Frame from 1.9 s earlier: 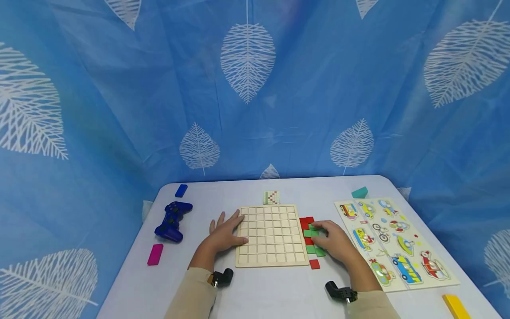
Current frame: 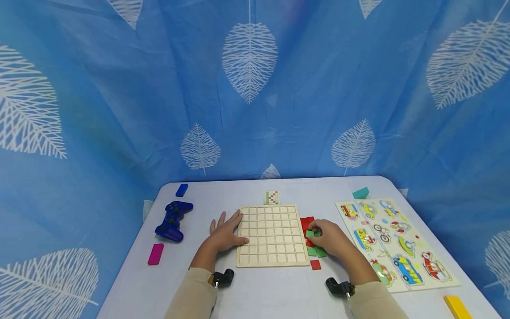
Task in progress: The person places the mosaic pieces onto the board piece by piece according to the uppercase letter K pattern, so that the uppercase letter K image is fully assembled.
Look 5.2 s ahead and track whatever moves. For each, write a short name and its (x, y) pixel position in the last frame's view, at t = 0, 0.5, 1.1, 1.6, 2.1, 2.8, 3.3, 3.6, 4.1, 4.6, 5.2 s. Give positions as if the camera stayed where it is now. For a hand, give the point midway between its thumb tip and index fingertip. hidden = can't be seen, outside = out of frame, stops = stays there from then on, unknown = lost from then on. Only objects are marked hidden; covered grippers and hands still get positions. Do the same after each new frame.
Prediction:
green square mosaic tile: (310, 234) (302, 226) (282, 216) (266, 210) (254, 208) stops
right hand: (310, 236) (301, 227) (281, 217) (265, 211) (253, 209) (253, 211) (254, 211) (257, 208) (274, 210) (304, 214) (328, 226)

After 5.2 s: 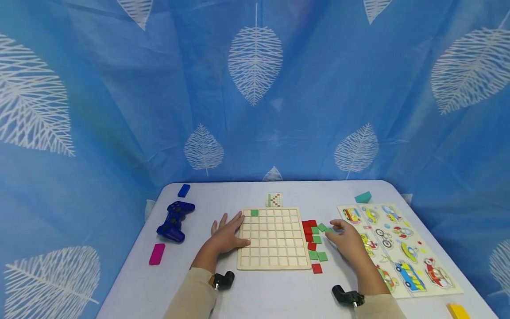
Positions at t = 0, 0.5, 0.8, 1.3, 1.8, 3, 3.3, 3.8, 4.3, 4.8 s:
green square mosaic tile: (329, 231) (330, 233) (330, 233) (330, 233) (331, 233) (294, 213) (282, 213) (264, 215) (254, 217) (254, 217)
right hand: (330, 229) (333, 234) (333, 235) (332, 235) (333, 236) (296, 214) (284, 215) (265, 217) (255, 219) (255, 219)

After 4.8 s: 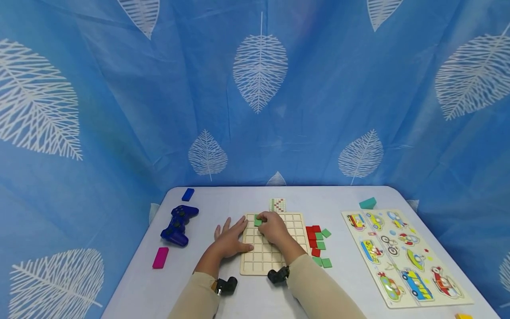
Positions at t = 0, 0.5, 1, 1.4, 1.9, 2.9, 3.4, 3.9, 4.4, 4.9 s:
green square mosaic tile: (326, 233) (326, 233) (326, 233) (326, 233) (326, 233) (326, 233) (326, 233) (324, 230) (298, 225) (276, 224)
right hand: (259, 224) (259, 225) (259, 227) (272, 230) (301, 234) (330, 235) (329, 236) (326, 232) (300, 226) (276, 226)

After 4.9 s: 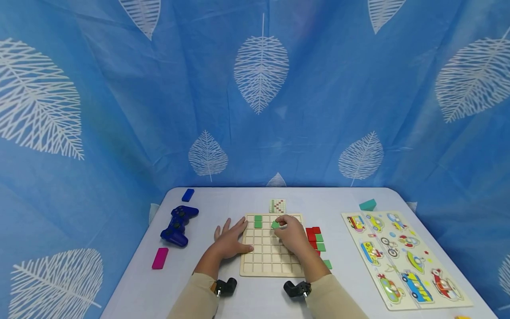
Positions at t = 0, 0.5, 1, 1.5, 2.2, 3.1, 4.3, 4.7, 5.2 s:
green square mosaic tile: (276, 225) (260, 229) (258, 231) stops
right hand: (276, 227) (260, 231) (259, 233) (259, 234) (271, 233) (315, 249) (325, 254) stops

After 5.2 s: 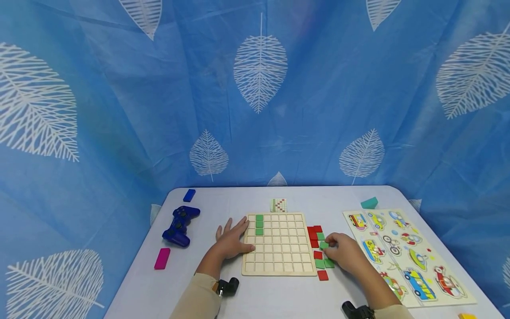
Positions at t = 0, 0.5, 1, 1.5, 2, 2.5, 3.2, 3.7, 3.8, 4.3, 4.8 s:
green square mosaic tile: (324, 245) (308, 241) (288, 239) (270, 241) (260, 241) stops
right hand: (326, 249) (310, 244) (290, 241) (272, 244) (263, 244) (261, 242) (263, 243) (272, 247) (277, 248) (311, 254) (319, 262)

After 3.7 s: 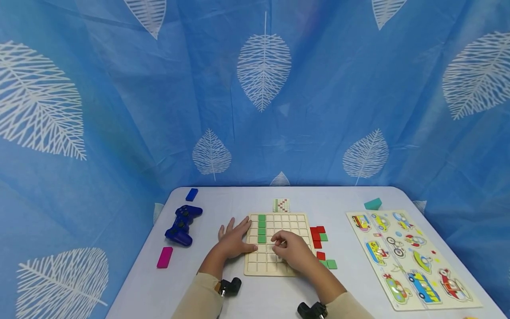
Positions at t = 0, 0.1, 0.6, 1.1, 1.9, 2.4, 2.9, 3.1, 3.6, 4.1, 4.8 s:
green square mosaic tile: (322, 264) (322, 264) (322, 264) (322, 264) (324, 261) (323, 262) (319, 257) (314, 256) (291, 250) (270, 247) (262, 248)
right hand: (274, 246) (279, 247) (314, 254) (322, 262) (325, 265) (325, 267) (321, 262) (315, 260) (292, 253) (271, 250) (264, 251)

